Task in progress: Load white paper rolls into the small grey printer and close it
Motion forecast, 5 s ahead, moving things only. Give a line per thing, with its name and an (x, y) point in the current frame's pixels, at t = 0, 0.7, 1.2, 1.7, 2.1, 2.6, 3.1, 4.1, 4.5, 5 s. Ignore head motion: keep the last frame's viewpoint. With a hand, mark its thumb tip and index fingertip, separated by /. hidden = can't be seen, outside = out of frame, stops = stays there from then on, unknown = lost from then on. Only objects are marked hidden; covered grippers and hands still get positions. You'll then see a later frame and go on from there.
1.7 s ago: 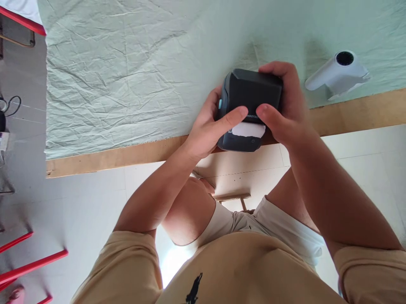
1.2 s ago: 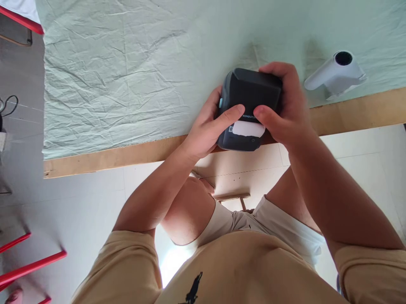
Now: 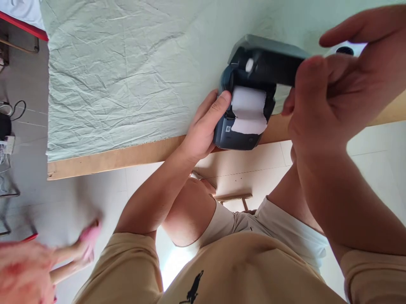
small grey printer: (247, 103) (239, 105) (246, 104) (246, 104) (248, 103) (247, 103) (247, 103) (245, 109) (242, 106) (243, 104)
thick white paper roll with small core: (249, 101) (253, 100) (299, 81) (280, 79) stops
thin white paper roll with wide black core: (343, 52) (343, 52) (343, 52) (343, 52) (328, 69) (323, 69) (322, 70) hidden (233, 106) (244, 108)
left hand: (219, 87)/(232, 102) (230, 83)/(231, 106) (233, 73)/(233, 105) (228, 72)/(232, 106) (236, 73)/(234, 103) (230, 75)/(237, 103) (222, 73)/(237, 90) (241, 89)/(236, 101) (237, 91)/(233, 86) (235, 98)/(219, 72)
right hand: (293, 67)/(296, 52) (255, 110)/(255, 89) (269, 93)/(285, 74) (305, 87)/(347, 42) (310, 87)/(327, 58) (302, 88)/(323, 49) (304, 91)/(323, 46) (255, 101)/(252, 88) (250, 113)/(244, 116) (311, 84)/(327, 18)

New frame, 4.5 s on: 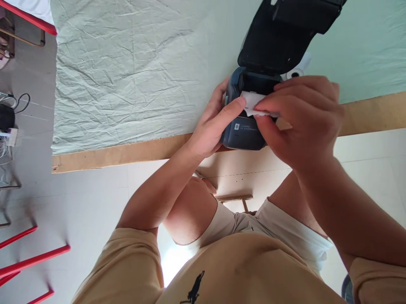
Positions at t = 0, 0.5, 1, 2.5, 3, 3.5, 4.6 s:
thick white paper roll with small core: (294, 75) (294, 75) (294, 75) (294, 75) (294, 75) (294, 75) (294, 88)
thin white paper roll with wide black core: (255, 102) (255, 107) hidden (259, 100) (266, 98) hidden (346, 69)
left hand: (248, 90)/(243, 86) (243, 98)/(227, 71) (253, 97)/(247, 95) (233, 87)/(244, 96) (239, 88)/(243, 103) (231, 91)/(245, 95) (230, 95)/(246, 99)
right hand: (259, 113)/(253, 116) (327, 85)/(348, 18) (262, 109)/(279, 126) (298, 73)/(304, 89) (263, 113)/(267, 92) unknown

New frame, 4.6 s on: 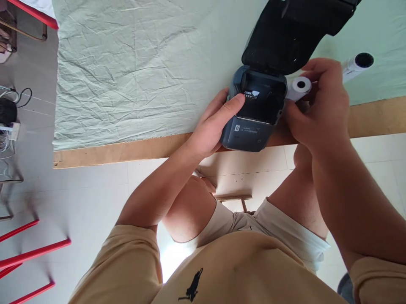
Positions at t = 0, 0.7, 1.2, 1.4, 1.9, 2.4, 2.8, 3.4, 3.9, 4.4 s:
thick white paper roll with small core: (297, 89) (298, 93) (301, 81) (273, 88) (254, 110) (261, 112) hidden hidden hidden hidden
left hand: (232, 95)/(247, 99) (241, 87)/(245, 99) (243, 79)/(246, 99) (246, 77)/(244, 100) (257, 98)/(247, 85) (253, 124)/(240, 72) (260, 93)/(247, 98) (257, 95)/(245, 102) (261, 95)/(247, 101) (250, 88)/(247, 96)
right hand: (281, 107)/(290, 72) (278, 112)/(287, 78) (268, 108)/(290, 70) (267, 102)/(260, 93) (254, 125)/(253, 129) (330, 87)/(330, 49) (264, 118)/(266, 74) (251, 111)/(262, 73) (254, 110)/(264, 75) (259, 100)/(270, 75)

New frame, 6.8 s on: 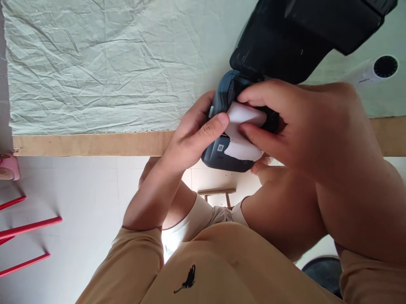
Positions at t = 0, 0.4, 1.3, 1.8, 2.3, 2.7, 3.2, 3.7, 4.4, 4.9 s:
small grey printer: (241, 117) (238, 113) (238, 112) (238, 114) (240, 113) (238, 116) (233, 115) (241, 114) (240, 115) (235, 107)
thick white paper roll with small core: (246, 121) (347, 82) (290, 88) stops
thin white paper roll with wide black core: (371, 73) (371, 73) (371, 73) (352, 81) hidden (269, 100) (232, 125) (240, 130) hidden hidden
left hand: (228, 114)/(237, 103) (223, 108)/(231, 78) (220, 109)/(229, 78) (216, 98)/(226, 81) (222, 90)/(226, 81) (230, 108)/(226, 82) (233, 124)/(226, 81) (240, 132)/(223, 82) (233, 108)/(221, 107) (194, 76)/(227, 94)
right hand: (242, 124)/(237, 110) (289, 98)/(288, 60) unknown

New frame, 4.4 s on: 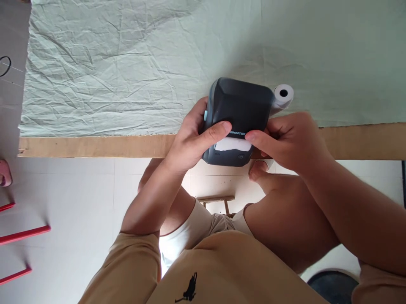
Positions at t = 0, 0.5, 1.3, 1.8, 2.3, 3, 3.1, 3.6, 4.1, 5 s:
thick white paper roll with small core: (282, 97) (282, 97) (282, 97) (282, 97) (282, 97) (282, 97) (282, 97) (278, 99) (251, 111) (245, 104)
thin white paper roll with wide black core: hidden hidden (236, 117) (240, 120) (282, 104) (336, 84) stops
left hand: (232, 112)/(222, 114) (199, 86)/(227, 102) (217, 96)/(228, 116) (220, 105)/(229, 119) (217, 96)/(228, 114) (212, 98)/(228, 114) (211, 97)/(228, 113) (212, 99)/(228, 111) (223, 110)/(229, 108) (226, 109)/(228, 118)
right hand: (235, 134)/(269, 152) (239, 126)/(268, 150) (273, 106)/(255, 104) (245, 125)/(237, 104) unknown

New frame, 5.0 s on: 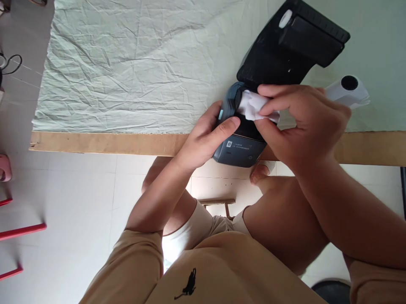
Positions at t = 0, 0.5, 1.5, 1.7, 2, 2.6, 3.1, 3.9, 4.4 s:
thick white paper roll with small core: (257, 106) (249, 123) hidden hidden hidden hidden (251, 124) (303, 106) (284, 103)
left hand: (240, 110)/(238, 119) (244, 139)/(234, 86) (241, 118)/(236, 101) (231, 99)/(238, 106) (214, 89)/(232, 116) (223, 90)/(239, 111) (245, 117)/(245, 114) (234, 102)/(234, 93) (228, 112)/(233, 91)
right hand: (265, 107)/(254, 116) (271, 128)/(272, 124) (246, 133)/(253, 91) (248, 132)/(255, 90) (249, 137)/(263, 85) (264, 121)/(273, 109) (264, 113)/(254, 115) (270, 108)/(284, 105) (276, 118)/(283, 90)

